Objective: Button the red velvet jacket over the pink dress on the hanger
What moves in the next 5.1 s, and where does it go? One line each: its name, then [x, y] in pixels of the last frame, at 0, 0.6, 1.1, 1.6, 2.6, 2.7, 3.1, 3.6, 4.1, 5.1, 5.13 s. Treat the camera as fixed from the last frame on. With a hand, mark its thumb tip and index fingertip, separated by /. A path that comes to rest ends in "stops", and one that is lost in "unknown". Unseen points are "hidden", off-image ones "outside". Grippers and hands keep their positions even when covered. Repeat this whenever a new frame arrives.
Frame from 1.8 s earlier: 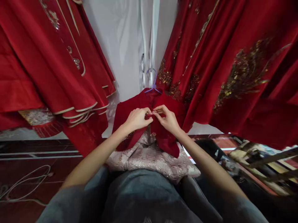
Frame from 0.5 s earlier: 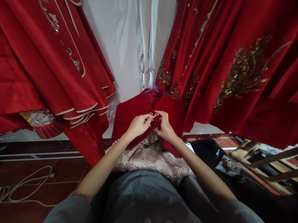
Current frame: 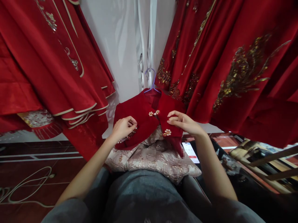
left hand: [136, 126]/[136, 124] [137, 128]/[134, 127] [138, 126]/[138, 126] [138, 126]/[139, 125] [138, 126]/[137, 125] [137, 127]/[137, 124] [125, 143]/[129, 140] [129, 145]/[135, 144] [136, 142]/[134, 141] [134, 145]/[135, 142] [135, 145]/[135, 142]
right hand: [168, 122]/[168, 118] [146, 133]/[146, 128] [142, 131]/[144, 129] [144, 128]/[144, 127] [142, 131]/[139, 125] [142, 131]/[139, 125] [153, 147]/[151, 144] [148, 147]/[146, 145] [136, 141]/[140, 140] stops

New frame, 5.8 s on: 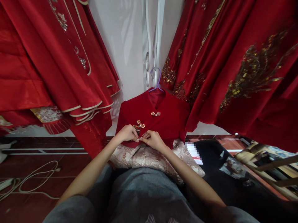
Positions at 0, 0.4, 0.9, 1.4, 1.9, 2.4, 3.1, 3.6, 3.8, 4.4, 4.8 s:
left hand: [138, 141]/[138, 139] [139, 140]/[138, 138] [140, 143]/[138, 138] [140, 139]/[139, 137] [141, 126]/[143, 121] [142, 126]/[141, 126] [144, 122]/[145, 119] [156, 118]/[156, 117] [149, 121]/[150, 120] [143, 127]/[142, 126] [144, 125]/[142, 125]
right hand: [140, 139]/[142, 139] [141, 138]/[143, 138] [146, 143]/[146, 140] [141, 139]/[145, 137] [141, 142]/[144, 139] [144, 144]/[145, 141] [154, 148]/[153, 144] [160, 131]/[160, 130] [162, 130]/[161, 129] [160, 132]/[159, 131] [159, 133]/[158, 132]

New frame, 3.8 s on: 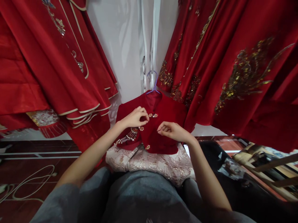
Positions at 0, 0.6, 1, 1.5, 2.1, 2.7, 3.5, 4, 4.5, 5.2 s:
red velvet jacket: [151, 123] [151, 123] [151, 123] [152, 124] [153, 125] [151, 124] [155, 113] [156, 124] stops
pink brocade dress: [149, 162] [149, 162] [149, 162] [149, 162] [149, 162] [149, 162] [149, 162] [152, 145] [152, 152] [153, 151]
left hand: [147, 123]/[148, 122] [140, 129]/[140, 128] [141, 127]/[140, 127] [155, 117]/[155, 113] [156, 116]/[156, 116] [139, 108]/[146, 98] [127, 101]/[129, 103] [124, 102]/[124, 105] [134, 127]/[134, 130] [151, 130]/[152, 131]
right hand: [159, 132]/[159, 131] [157, 134]/[157, 133] [156, 135]/[156, 134] [157, 135]/[156, 134] [157, 135]/[157, 134] [151, 105]/[154, 100] [175, 97]/[180, 109] [187, 107]/[183, 106] [182, 127]/[181, 128] [193, 113]/[196, 113]

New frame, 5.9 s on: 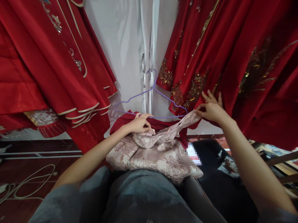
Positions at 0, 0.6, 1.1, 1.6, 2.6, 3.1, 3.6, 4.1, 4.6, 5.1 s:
red velvet jacket: [156, 123] [156, 123] [156, 123] [156, 123] [156, 123] [156, 123] [156, 123] [121, 124] [151, 105] [148, 106]
pink brocade dress: [154, 151] [154, 151] [154, 150] [151, 147] stops
left hand: [150, 130]/[151, 131] [152, 130]/[153, 132] [160, 131]/[159, 131] [121, 107]/[121, 108] [109, 112]/[110, 113] [136, 96]/[137, 97] [124, 99]/[126, 96] [127, 106]/[127, 104] [131, 92]/[127, 89] [128, 97]/[124, 98]
right hand: [195, 111]/[198, 110] [191, 107]/[193, 108] [179, 97]/[178, 98] [176, 99]/[176, 98] [175, 98]/[176, 99] [175, 99]/[175, 100] [174, 100]/[175, 100] [175, 100]/[175, 101] [174, 92]/[172, 107] [163, 94]/[163, 105]

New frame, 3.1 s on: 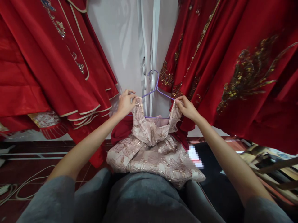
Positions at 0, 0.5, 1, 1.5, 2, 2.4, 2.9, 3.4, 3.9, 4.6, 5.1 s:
red velvet jacket: [123, 129] [123, 129] [122, 125] hidden [149, 103] [150, 106] [146, 107] [147, 107] [152, 106] [151, 111] [150, 118]
pink brocade dress: [153, 147] [153, 147] [153, 147] [153, 147] [152, 146] [148, 162] stops
left hand: [137, 98]/[138, 99] [125, 100]/[127, 98] [128, 108]/[128, 106] [132, 94]/[128, 92] [129, 99]/[125, 100] [128, 98]/[124, 99] stops
right hand: [175, 101]/[176, 102] [175, 102]/[175, 102] [175, 102]/[176, 103] [174, 94]/[173, 109] [164, 96]/[164, 107] [171, 102]/[172, 98] [162, 102]/[163, 107] [165, 106]/[165, 100] [189, 100]/[185, 97] [181, 113]/[182, 108] [157, 123]/[159, 118]

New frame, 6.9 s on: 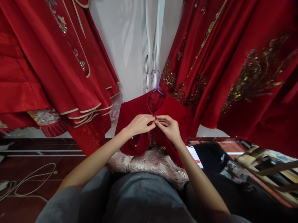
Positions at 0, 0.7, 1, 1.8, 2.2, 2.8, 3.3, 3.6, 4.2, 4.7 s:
left hand: [154, 124]/[154, 125] [146, 123]/[144, 127] [139, 123]/[137, 128] [139, 129]/[135, 126] [138, 127]/[136, 126] [140, 127]/[139, 125] [138, 128]/[138, 125] [138, 128]/[138, 125] [139, 129]/[139, 125] [140, 129]/[141, 125]
right hand: [157, 122]/[157, 118] [153, 130]/[159, 123] [155, 133]/[157, 126] [151, 129]/[155, 128] [143, 132]/[145, 125] [142, 135]/[140, 125] [138, 139]/[139, 126] [138, 140]/[139, 126] [139, 139]/[139, 126] [140, 138]/[140, 126]

